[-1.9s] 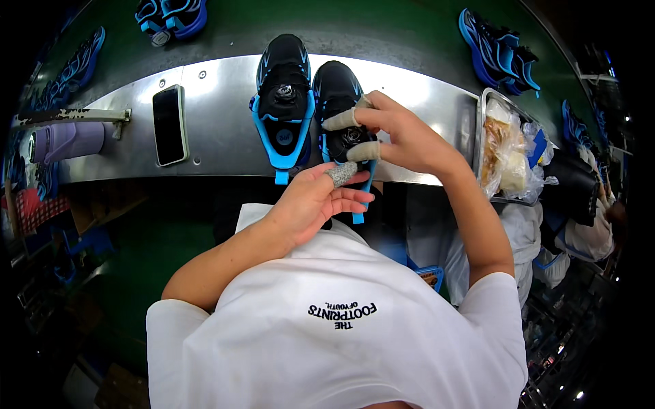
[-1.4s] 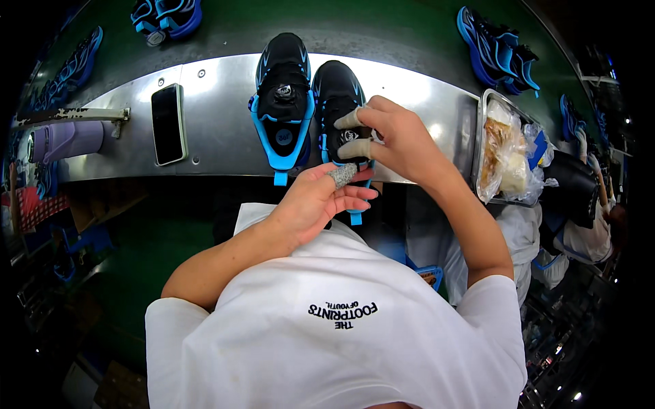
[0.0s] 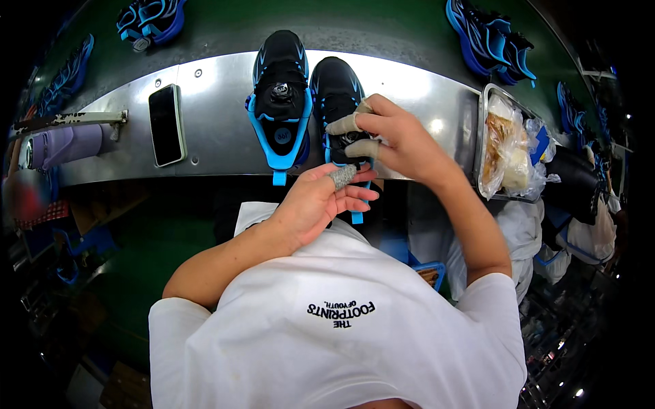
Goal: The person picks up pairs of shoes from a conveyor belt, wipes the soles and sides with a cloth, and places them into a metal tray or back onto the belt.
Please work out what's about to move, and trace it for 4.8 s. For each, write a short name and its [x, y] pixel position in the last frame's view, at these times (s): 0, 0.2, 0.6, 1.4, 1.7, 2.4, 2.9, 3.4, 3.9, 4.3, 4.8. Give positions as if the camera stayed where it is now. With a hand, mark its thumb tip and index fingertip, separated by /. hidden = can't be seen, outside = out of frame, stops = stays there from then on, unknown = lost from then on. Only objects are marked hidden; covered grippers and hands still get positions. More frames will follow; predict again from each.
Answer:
black and blue sneaker (left foot): [280, 100] [280, 100] [285, 101] [285, 99] [286, 99] [284, 101] [282, 102] [278, 100] [256, 32] outside outside
black and blue sneaker (right foot): [341, 125] [340, 126] [341, 132] [337, 129] [337, 129] [337, 129] [337, 129] [337, 129] [326, 51] outside outside
black and blue sneaker (left foot): [474, 37] [474, 37] [474, 37] [474, 37] [474, 37] [474, 37] [474, 37] [474, 37] [474, 37] [474, 37] [429, 1]
black and blue sneaker (right foot): [513, 55] [513, 55] [513, 55] [513, 55] [513, 55] [513, 55] [513, 55] [513, 55] [513, 55] [487, 27] [470, 19]
left hand: [348, 166]/[366, 169] [367, 226]/[370, 230] [293, 116]/[301, 84] [287, 108]/[289, 75] [292, 110]/[287, 76] [285, 112]/[291, 80] [287, 115]/[285, 93] [265, 165]/[287, 129] [303, 91]/[303, 70] [204, 24]/[211, 7] [294, 105]/[298, 87]
right hand: [349, 154]/[338, 128] [350, 149]/[344, 123] [336, 85]/[329, 75] [315, 66]/[307, 59] [309, 67]/[302, 58] [308, 68]/[300, 55] [303, 69]/[296, 54] [356, 131]/[345, 116] [428, 67]/[428, 50] [454, 54]/[463, 37] [443, 34]/[450, 32]

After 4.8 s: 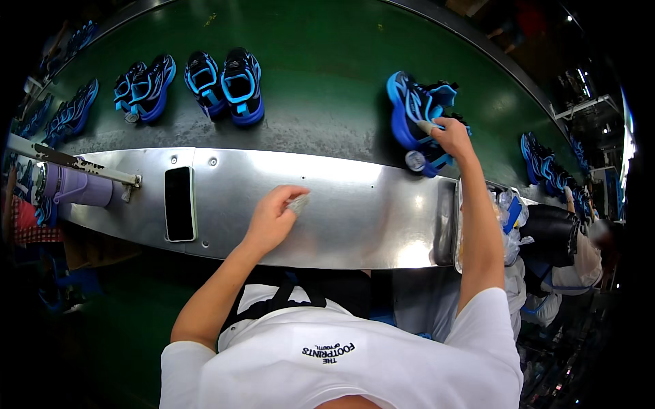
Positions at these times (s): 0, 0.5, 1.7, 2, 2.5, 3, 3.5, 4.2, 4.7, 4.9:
black and blue sneaker (left foot): [411, 115] [282, 212] [292, 223] [293, 224] [292, 225] [288, 227] [290, 230] [293, 226] stops
black and blue sneaker (right foot): [446, 115] [337, 218] [338, 230] [338, 232] [338, 233] [341, 235] stops
left hand: [295, 205]/[299, 188] [270, 216]/[273, 181] [294, 237]/[309, 232] [292, 233]/[313, 221] [292, 235]/[312, 222] [296, 237]/[311, 203] [302, 229]/[308, 221] [296, 232]/[307, 213] [317, 258]/[327, 250] [338, 278]/[347, 273]
right hand: [422, 130]/[429, 125] [331, 287]/[319, 263] [351, 251]/[334, 225] [353, 252]/[333, 223] [350, 252]/[332, 240] [341, 260]/[334, 232] [346, 251]/[335, 238] [348, 248]/[345, 225] [350, 252]/[346, 231] [349, 248]/[346, 226]

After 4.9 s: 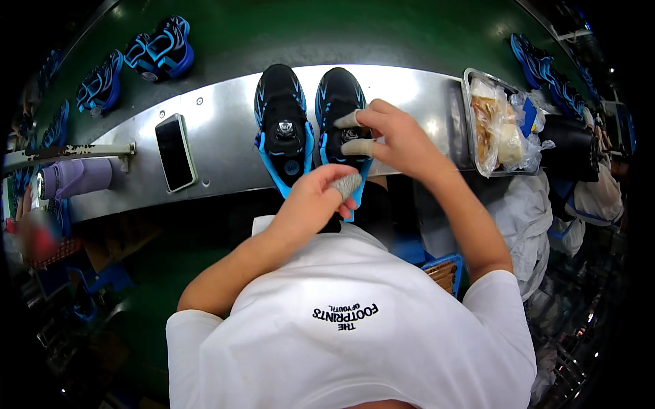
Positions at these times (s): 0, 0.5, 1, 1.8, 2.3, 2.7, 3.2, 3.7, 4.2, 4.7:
left hand: [346, 185]/[355, 180] [351, 166]/[362, 161] [354, 166]/[363, 163] [352, 167]/[362, 164] [352, 166]/[362, 164] [341, 170]/[340, 148] [283, 142]/[293, 110] [285, 143]/[293, 108] [284, 145]/[294, 109] [284, 148]/[290, 117]
right hand: [352, 149]/[344, 126] [349, 150]/[339, 127] [351, 147]/[340, 125] [353, 150]/[342, 126] [351, 151]/[336, 128] [352, 139]/[350, 122] [339, 108]/[339, 101] [342, 110]/[341, 104] [342, 113]/[336, 105] [340, 115]/[331, 108]

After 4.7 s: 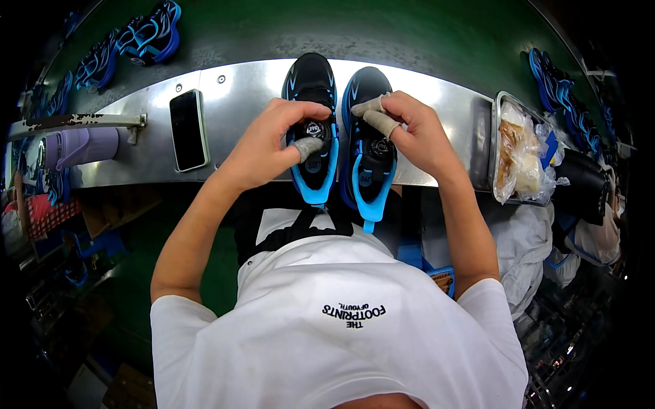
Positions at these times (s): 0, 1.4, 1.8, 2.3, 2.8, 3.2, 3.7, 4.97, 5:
black and blue sneaker (left foot): [312, 129] [198, 7] [170, 26] stops
black and blue sneaker (right foot): [369, 143] [243, 1] [210, 7] stops
black and blue sneaker (left foot): [542, 79] [542, 79] [542, 79] [531, 75] [509, 56] [326, 100] [308, 132] [316, 97] [317, 97]
black and blue sneaker (right foot): [561, 96] [561, 96] [561, 96] [549, 64] [538, 52] [385, 96] [366, 149] [370, 115] [373, 117]
left hand: [312, 145]/[323, 113] [220, 11]/[220, 5] [373, 124]/[388, 110] [399, 168]/[420, 149] [407, 169]/[423, 145] [368, 121]/[339, 67] [309, 139]/[332, 112] [322, 107]/[342, 93] [323, 114]/[345, 96]
right hand: [374, 119]/[365, 110] [458, 125]/[449, 113] [553, 84]/[552, 78] [554, 90]/[564, 85] [525, 67]/[533, 72] [381, 116]/[391, 104] [379, 138]/[378, 102] [371, 127]/[363, 102] [373, 130]/[365, 106]

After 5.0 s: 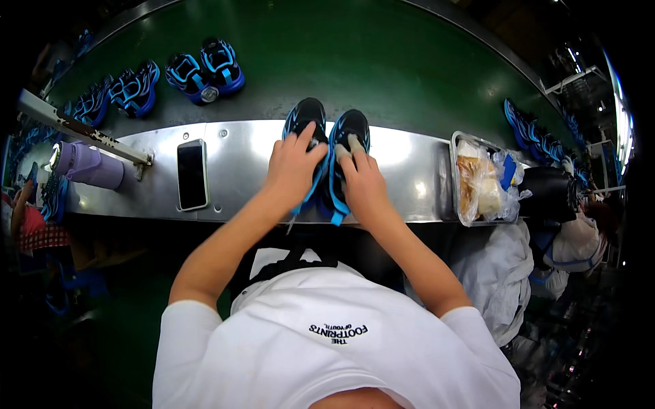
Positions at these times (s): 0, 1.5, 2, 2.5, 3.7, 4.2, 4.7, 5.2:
left hand: [310, 166]/[327, 151] [315, 161]/[322, 147] [310, 161]/[322, 149] [344, 195]/[351, 198] [349, 190]/[356, 187] [350, 188]/[357, 187] [349, 185]/[357, 184] [314, 156]/[323, 137]
right hand: [350, 178]/[343, 158] [357, 182]/[347, 165] [349, 180]/[350, 161] [352, 182]/[347, 167] [356, 176]/[347, 155] [355, 178]/[347, 161] [349, 176]/[346, 159] [344, 134]/[341, 127]

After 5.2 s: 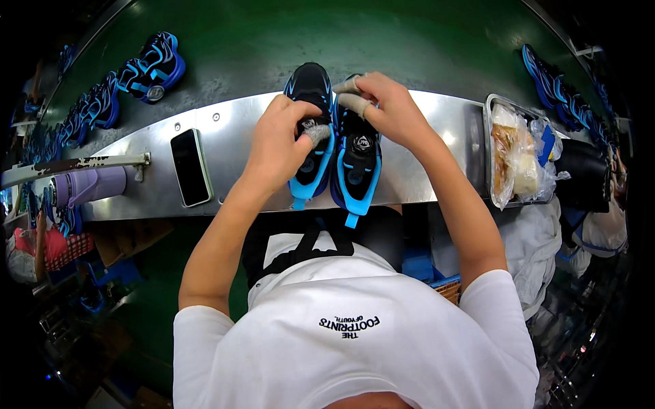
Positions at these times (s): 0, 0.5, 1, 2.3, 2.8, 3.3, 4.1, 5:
black and blue sneaker (left foot): [310, 131] [314, 132] [311, 134] [314, 134] [317, 124] [299, 110] [201, 42] [201, 42]
black and blue sneaker (right foot): [357, 145] [361, 147] [361, 147] [361, 147] [366, 138] [351, 119] [241, 37] [241, 37]
black and blue sneaker (left foot): [538, 74] [538, 74] [538, 74] [538, 74] [538, 74] [538, 74] [538, 74] [524, 74]
black and blue sneaker (right foot): [558, 94] [558, 94] [558, 94] [558, 94] [558, 94] [558, 94] [558, 94] [546, 82]
left hand: [308, 134]/[317, 108] [306, 134]/[318, 106] [315, 142]/[326, 110] [312, 141]/[319, 123] [344, 220]/[356, 180] [335, 168]/[334, 144] [365, 154]/[379, 136] [397, 187]/[419, 165]
right hand: [345, 101]/[341, 91] [312, 83]/[308, 63] [311, 83]/[305, 62] [315, 82]/[309, 63] [394, 113]/[385, 106] [404, 127]/[395, 122] [442, 106]/[439, 96] [546, 98]/[553, 99]

